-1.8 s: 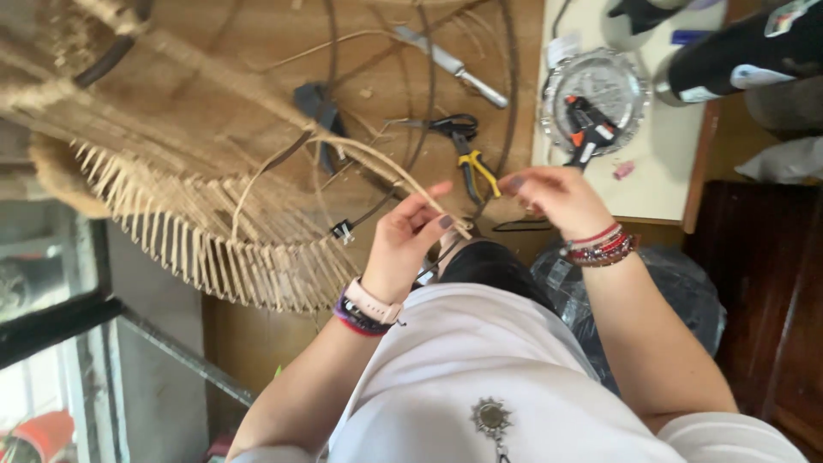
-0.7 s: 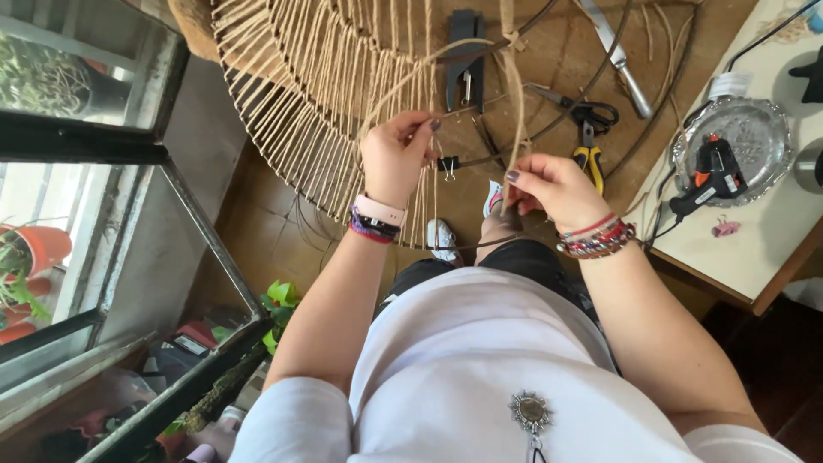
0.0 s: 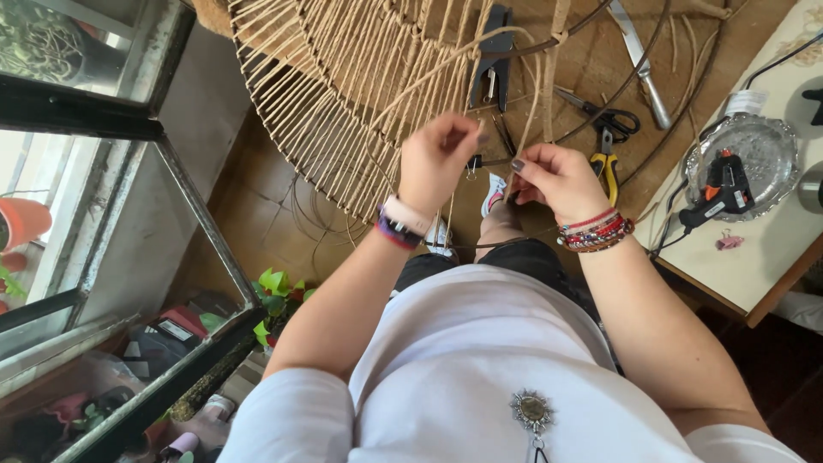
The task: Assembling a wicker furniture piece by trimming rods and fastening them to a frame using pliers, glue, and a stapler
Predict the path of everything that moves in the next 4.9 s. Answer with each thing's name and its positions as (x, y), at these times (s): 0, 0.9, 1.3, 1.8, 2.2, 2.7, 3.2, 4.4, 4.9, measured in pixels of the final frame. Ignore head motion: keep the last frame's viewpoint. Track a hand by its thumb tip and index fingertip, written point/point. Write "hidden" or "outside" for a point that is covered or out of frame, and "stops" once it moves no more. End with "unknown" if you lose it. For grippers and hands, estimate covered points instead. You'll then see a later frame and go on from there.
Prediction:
tan twisted wicker cord: (532, 109) (516, 115) (519, 115) (517, 115) (518, 117) (524, 117) stops
yellow and black pliers: (604, 162) (604, 162) (604, 162) (604, 162) (604, 162) (604, 162) (604, 162) (556, 202) (538, 200)
left hand: (477, 135)/(477, 132) (489, 181)/(482, 161) (489, 179)/(485, 162) (488, 177)/(483, 161) (486, 176)/(484, 167) (492, 177)/(493, 169) (498, 177)/(496, 168) (494, 182)/(494, 176) (492, 181)/(491, 175)
right hand: (517, 163)/(516, 165) (498, 136)/(506, 138) (499, 137)/(507, 139) (499, 135)/(506, 137) (502, 136)/(509, 137) (507, 139)/(512, 140) (543, 141)/(538, 145) (570, 224)/(566, 193) (557, 224)/(551, 190)

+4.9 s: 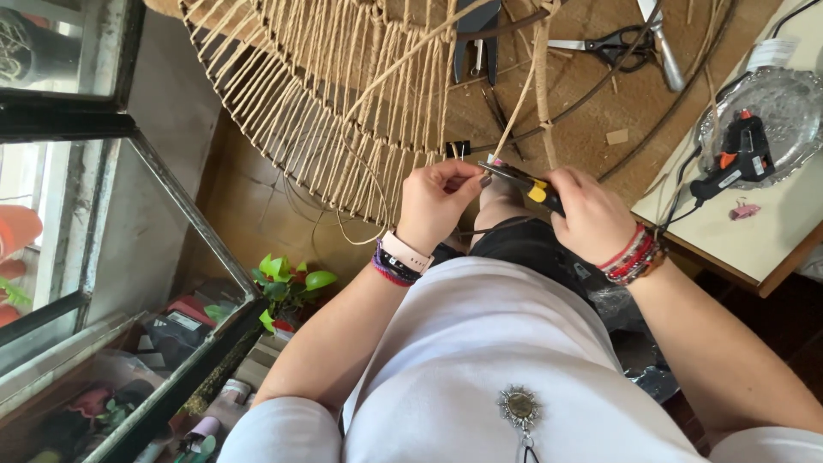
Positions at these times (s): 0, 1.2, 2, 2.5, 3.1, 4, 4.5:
yellow and black pliers: (535, 189) (524, 188) (526, 186) (520, 186) (516, 190) (523, 190) (526, 189)
left hand: (483, 177)/(481, 169) (457, 191)/(452, 191) (474, 179)/(475, 174) (471, 179)/(474, 174) (471, 180)/(467, 178) (463, 141)/(463, 151) (459, 184)/(445, 189)
right hand: (556, 215)/(549, 178) (544, 206)/(533, 185) (536, 209)/(524, 170) (534, 211)/(525, 173) (538, 209)/(529, 179) (547, 212)/(540, 186) (549, 207)/(537, 181)

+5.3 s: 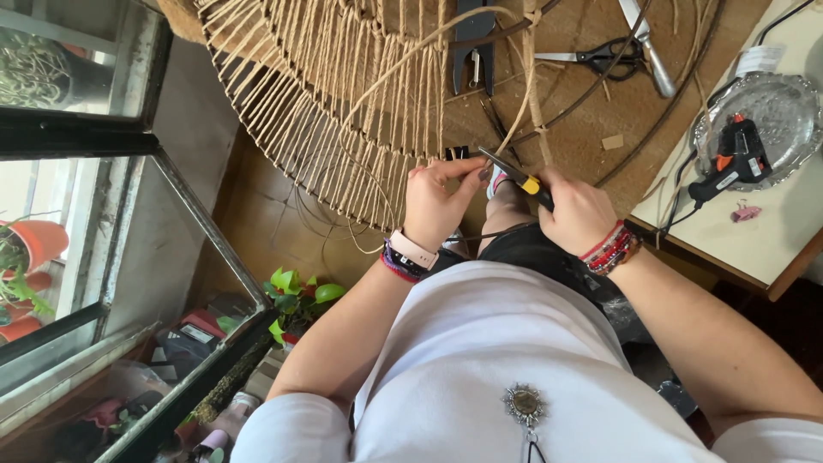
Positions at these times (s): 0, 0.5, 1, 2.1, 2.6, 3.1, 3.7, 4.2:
tan twisted wicker cord: (519, 112) (524, 107) (518, 119) (512, 113) (509, 119) (507, 108) (506, 104) (504, 100)
yellow and black pliers: (527, 184) (527, 180) (587, 113) (572, 96) stops
dark gray stapler: (472, 48) (472, 48) (472, 48) (469, 91) (542, 206) (503, 196) (499, 191) (492, 185)
left hand: (482, 171)/(484, 160) (482, 171)/(487, 157) (492, 171)/(498, 160) (450, 174)/(450, 172) (469, 178)/(472, 178) (458, 170)/(463, 170) (455, 167)/(461, 165) (455, 164)/(461, 162)
right hand: (542, 209)/(544, 184) (537, 203)/(535, 179) (578, 144)/(605, 120) (472, 125)/(473, 141) (523, 240)/(528, 220) (487, 219)/(498, 206) (496, 212)/(504, 192) (489, 210)/(493, 184)

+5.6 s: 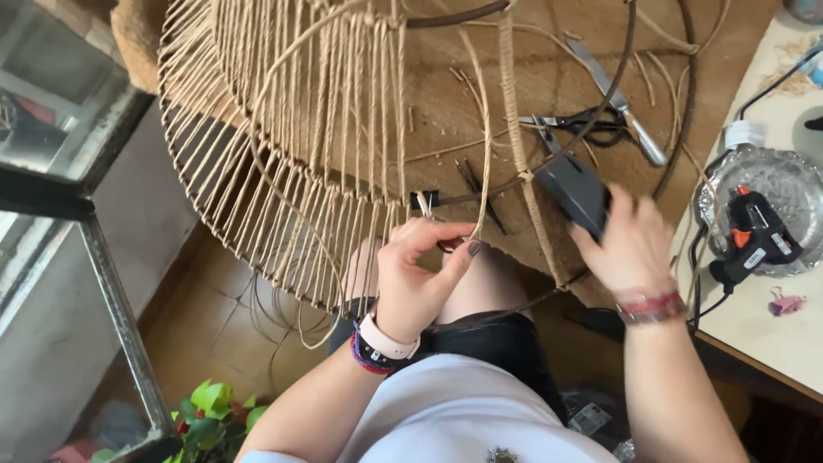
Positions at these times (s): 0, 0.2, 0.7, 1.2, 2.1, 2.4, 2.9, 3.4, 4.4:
yellow and black pliers: (547, 136) (550, 143) (559, 158) (645, 228) (529, 287) (507, 282) (521, 268) (525, 247) (602, 190)
dark gray stapler: (575, 193) (529, 135) (496, 125) stops
left hand: (477, 244)/(473, 227) (482, 242)/(480, 225) (481, 235)/(477, 221) (459, 239)/(472, 233) (454, 242)/(459, 237) (453, 238)/(456, 238) (451, 232)/(458, 237) (457, 224)/(446, 237) (469, 227)/(467, 241)
right hand: (574, 229)/(614, 189) (537, 179)/(569, 135) (552, 211)/(584, 166) (650, 276)/(637, 243) (546, 318)/(527, 334) (545, 334)/(499, 321) (556, 301)/(538, 260) (582, 272)/(555, 234) (595, 215)/(613, 221)

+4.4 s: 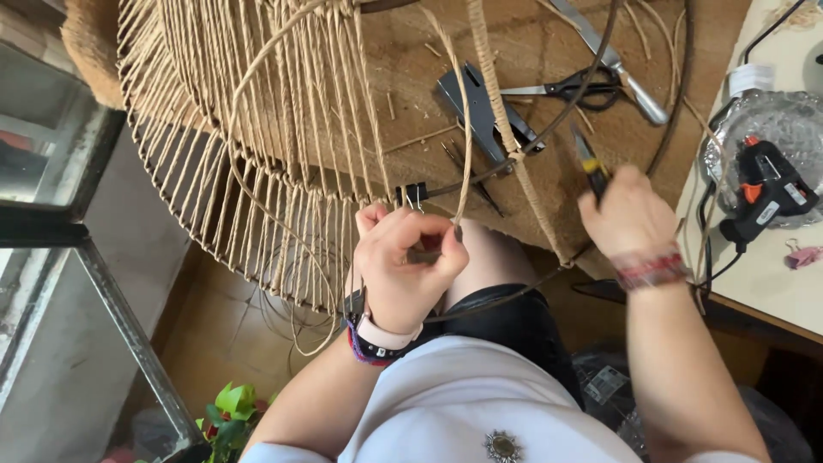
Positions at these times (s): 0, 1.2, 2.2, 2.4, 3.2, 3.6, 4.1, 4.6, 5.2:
yellow and black pliers: (593, 167) (544, 144) stops
thin black tweezers: (469, 177) (516, 242) (479, 245) (478, 244) (483, 247) (479, 244) (480, 243) (496, 253) (478, 240)
left hand: (452, 228)/(451, 244) (441, 242)/(445, 222) (444, 241)/(446, 228) (442, 242)/(447, 230) (444, 241)/(451, 227) (442, 243)/(451, 236) stops
right hand: (590, 190)/(610, 193) (544, 264)/(536, 243) (515, 271)/(511, 257) (515, 272)/(511, 256) (519, 270)/(514, 257) (518, 273)/(510, 257) (517, 270)/(511, 258) (519, 265)/(511, 249) (515, 266)/(506, 252)

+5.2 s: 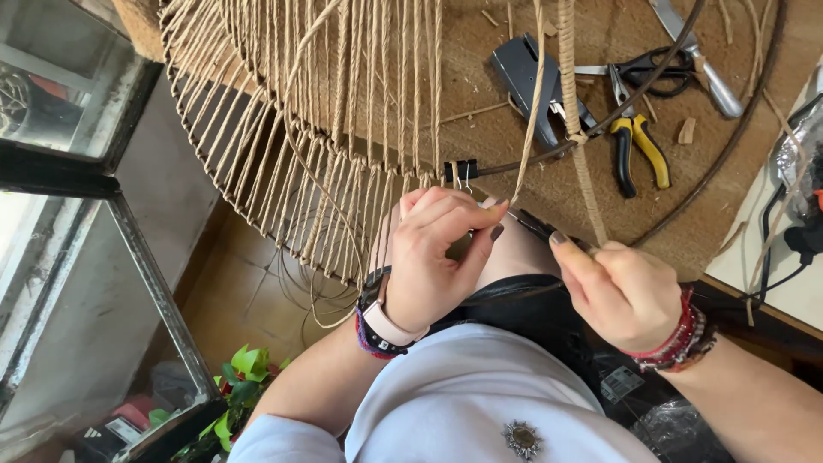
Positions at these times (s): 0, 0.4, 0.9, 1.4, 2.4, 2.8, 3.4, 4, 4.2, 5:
thin black tweezers: (538, 226) (535, 227) (535, 226) (539, 232) (541, 238) (534, 232) (540, 237) (550, 240) (538, 232) (628, 176)
right hand: (569, 257)/(561, 242) (570, 255)/(560, 245) (568, 254)/(558, 242) (563, 248)/(559, 236) (551, 247)/(549, 231) (557, 248)/(554, 240) (553, 250)/(551, 235) (558, 248)/(551, 228) (564, 254)/(556, 240) (637, 197)/(639, 171)

